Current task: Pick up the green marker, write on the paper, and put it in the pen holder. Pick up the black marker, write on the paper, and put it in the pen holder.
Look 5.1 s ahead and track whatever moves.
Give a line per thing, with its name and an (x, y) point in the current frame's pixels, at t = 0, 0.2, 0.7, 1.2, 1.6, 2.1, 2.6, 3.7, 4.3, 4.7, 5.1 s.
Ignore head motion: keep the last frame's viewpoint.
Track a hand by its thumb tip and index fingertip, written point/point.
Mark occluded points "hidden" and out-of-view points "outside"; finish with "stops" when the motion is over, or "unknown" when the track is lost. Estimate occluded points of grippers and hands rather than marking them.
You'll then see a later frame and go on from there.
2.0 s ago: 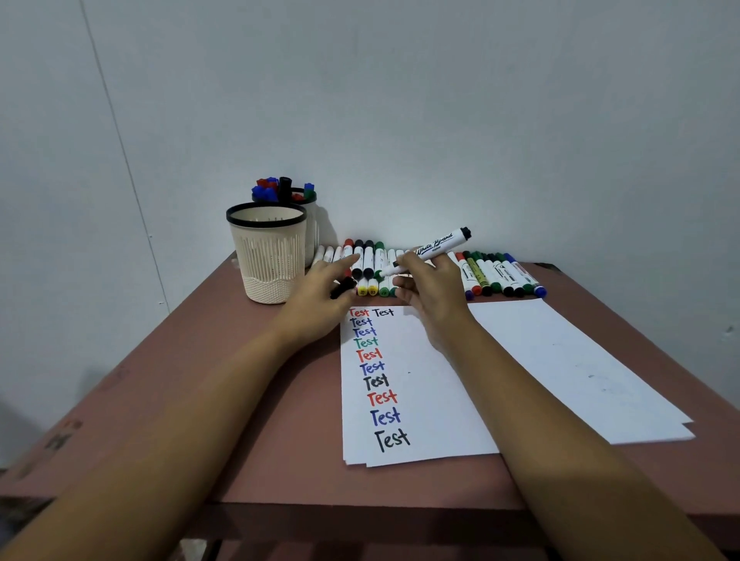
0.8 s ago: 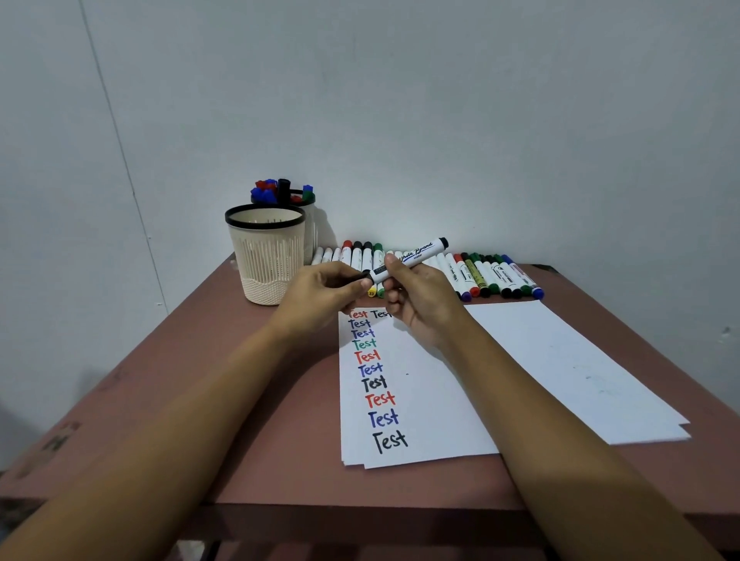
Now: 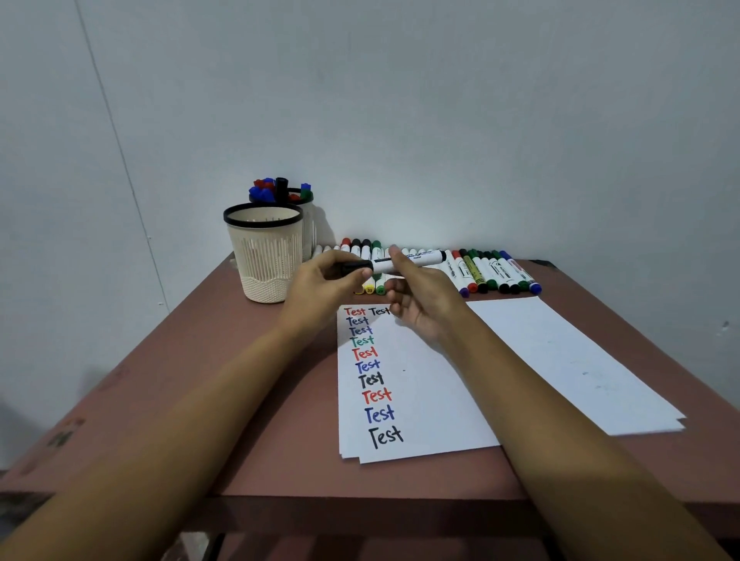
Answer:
black whiteboard marker: (393, 263) (377, 249) (283, 130) (283, 183) (286, 194) (286, 190) (286, 190) (286, 190) hidden hidden hidden
green whiteboard marker: (377, 252) (377, 252) (377, 252) (377, 252) (377, 252) (377, 252) (377, 252) (391, 271) (393, 272) (389, 268) (389, 265)
left hand: (369, 273)/(367, 262) (356, 250)/(353, 241) (262, 107)/(264, 93) (276, 163)/(279, 157) (289, 158)/(293, 174) (345, 261)/(354, 260) (353, 306)/(351, 302) (354, 294)/(349, 250) (369, 291)/(361, 294) (374, 288)/(375, 280) (385, 281)/(389, 283)
right hand: (387, 247)/(380, 269) (430, 246)/(402, 277) (406, 283)/(406, 306) (404, 282)/(402, 303) (405, 282)/(404, 304) (398, 285)/(400, 304) (392, 277)/(397, 284) (426, 266)/(416, 279) (381, 262)/(383, 286) (382, 259)/(381, 280) (386, 256)/(379, 276)

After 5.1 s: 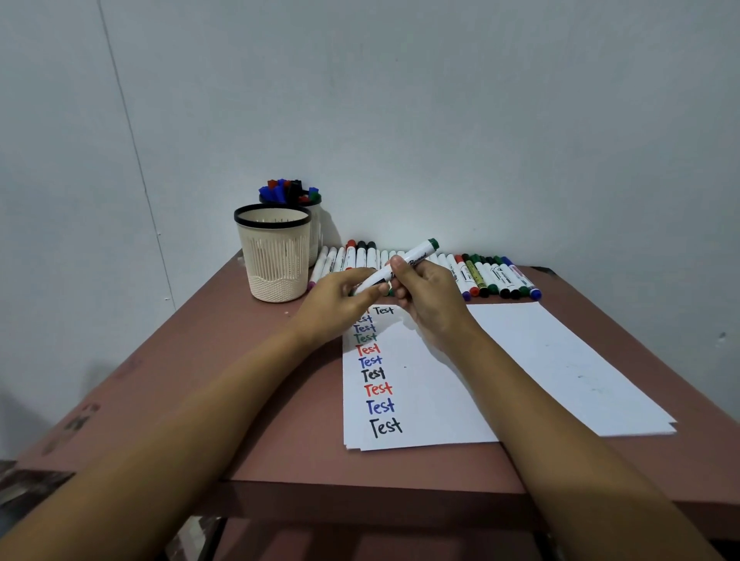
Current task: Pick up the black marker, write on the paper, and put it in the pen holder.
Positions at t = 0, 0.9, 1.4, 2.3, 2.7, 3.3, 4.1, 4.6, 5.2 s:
green whiteboard marker: (395, 266) (416, 278) (414, 279) (418, 278) (422, 277) (428, 277) (427, 276) (436, 264) (423, 261)
left hand: (391, 282)/(394, 284) (329, 276)/(335, 280) (330, 276)/(336, 280) (332, 277)/(338, 282) (333, 277)/(339, 282) (332, 278)/(338, 282) (335, 278)/(339, 284) (340, 280)/(365, 277) (370, 293)/(376, 262)
right hand: (392, 258)/(385, 277) (392, 294)/(406, 274) (387, 294)/(400, 275) (392, 295)/(403, 277) (396, 292)/(407, 272) (401, 290)/(413, 273) (401, 289)/(410, 271) (418, 267)/(425, 264) (401, 262)/(408, 261)

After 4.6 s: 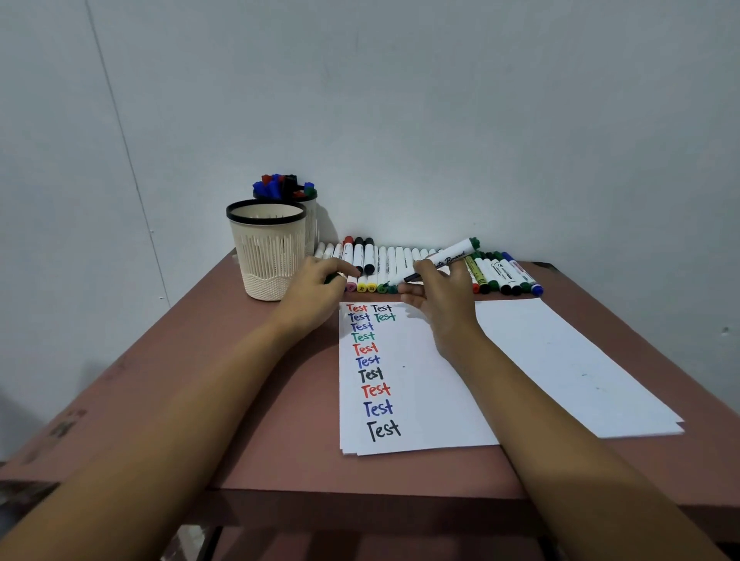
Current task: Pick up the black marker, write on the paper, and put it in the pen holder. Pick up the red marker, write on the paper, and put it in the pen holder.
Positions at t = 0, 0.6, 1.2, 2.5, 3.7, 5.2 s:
green whiteboard marker: (435, 260) (422, 258) (404, 268) (315, 168) hidden (299, 188)
left hand: (336, 278)/(362, 275) (367, 291)/(373, 259) (374, 284)/(373, 283) (307, 145)/(303, 136) (319, 149)/(324, 158) (349, 299)/(355, 297)
right hand: (416, 264)/(423, 260) (399, 258)/(406, 257) (406, 254)/(403, 271) (402, 295)/(398, 297) (397, 301)/(396, 293) (380, 253)/(385, 257)

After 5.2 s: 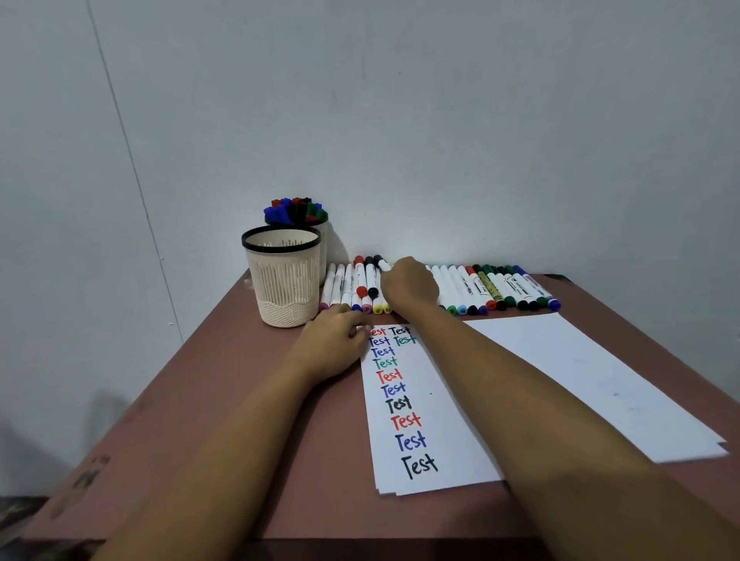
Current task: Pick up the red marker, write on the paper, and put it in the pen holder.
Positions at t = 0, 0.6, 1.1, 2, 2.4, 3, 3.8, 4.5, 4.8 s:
black whiteboard marker: (387, 268) (414, 307) (422, 306) (420, 300) (420, 295) (450, 296) (440, 304) stops
left hand: (367, 322)/(371, 319) (392, 318)/(389, 277) (402, 320)/(390, 319) (415, 313)/(404, 318) (417, 310)/(419, 303) (354, 299)/(357, 308) stops
right hand: (394, 272)/(398, 276) (445, 289)/(451, 310) (412, 292)/(413, 306) (420, 284)/(411, 302) (423, 278)/(409, 290) (421, 307)/(437, 294) (409, 322)/(426, 302) stops

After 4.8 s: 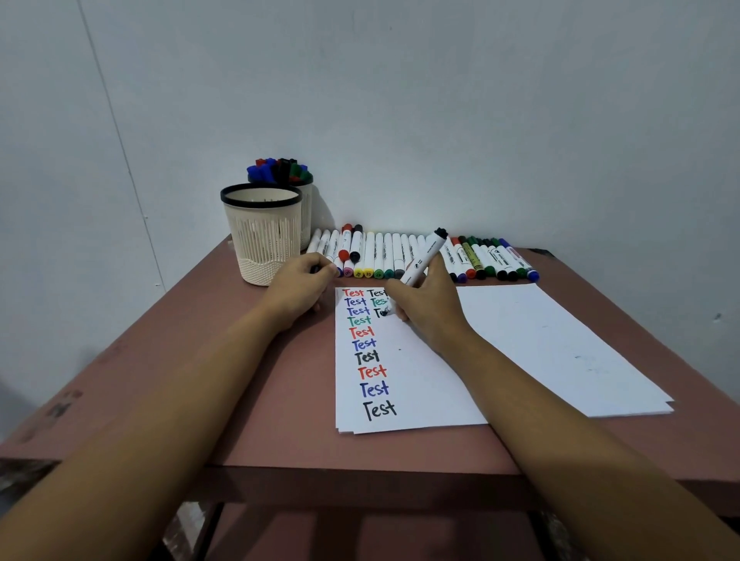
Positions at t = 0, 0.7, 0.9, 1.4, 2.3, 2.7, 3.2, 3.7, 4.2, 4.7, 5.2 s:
black whiteboard marker: (417, 268) (421, 267) (425, 267) (426, 266) (428, 244) (404, 256) (405, 253) (407, 254) (403, 247) (323, 158) (269, 143)
left hand: (332, 263)/(337, 273) (332, 263)/(337, 273) (333, 263)/(338, 274) (334, 264)/(339, 274) (370, 281)/(368, 219) (377, 290)/(382, 220) (377, 264)/(380, 275) (374, 263)/(380, 282) (369, 252)/(371, 252) (307, 128)/(300, 112) (262, 110)/(266, 101)
right hand: (387, 284)/(401, 260) (392, 280)/(408, 259) (394, 278)/(415, 259) (394, 277)/(414, 257) (412, 237)/(418, 240) (390, 253)/(391, 252) (407, 241)/(400, 258) (402, 245)/(393, 257) (411, 237)/(406, 250) (398, 283)/(393, 282) (393, 287)/(390, 285)

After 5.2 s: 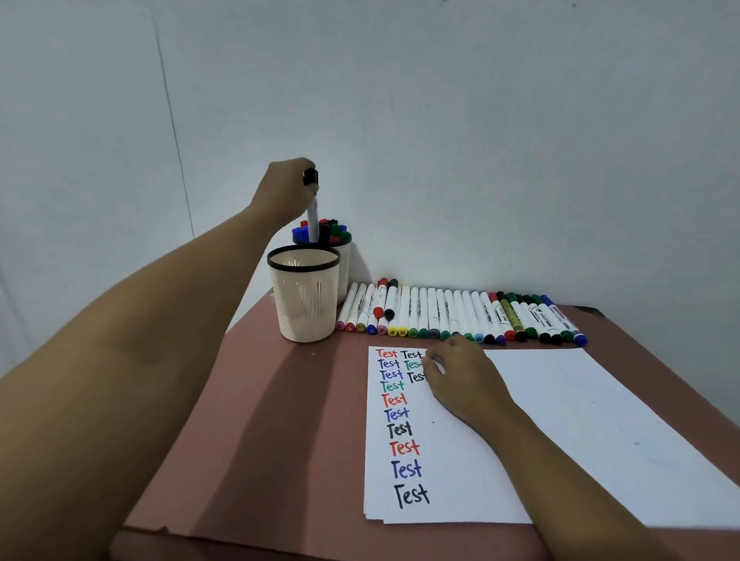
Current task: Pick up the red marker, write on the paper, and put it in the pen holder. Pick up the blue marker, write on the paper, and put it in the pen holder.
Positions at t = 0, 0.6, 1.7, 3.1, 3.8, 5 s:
black whiteboard marker: (312, 209) (315, 231) hidden hidden hidden hidden
black whiteboard marker: (391, 300) (391, 300) (391, 300) (426, 340) (437, 345) (436, 344)
left hand: (308, 182)/(312, 173) (291, 216)/(311, 212) (367, 344)/(378, 334) (389, 347)/(391, 307) (411, 352)/(410, 337) (418, 352)/(400, 359)
right hand: (426, 349)/(424, 346) (425, 350)/(425, 341) (400, 301)/(409, 316) (474, 331)/(469, 342) (431, 329)/(428, 342) (430, 322)/(426, 343)

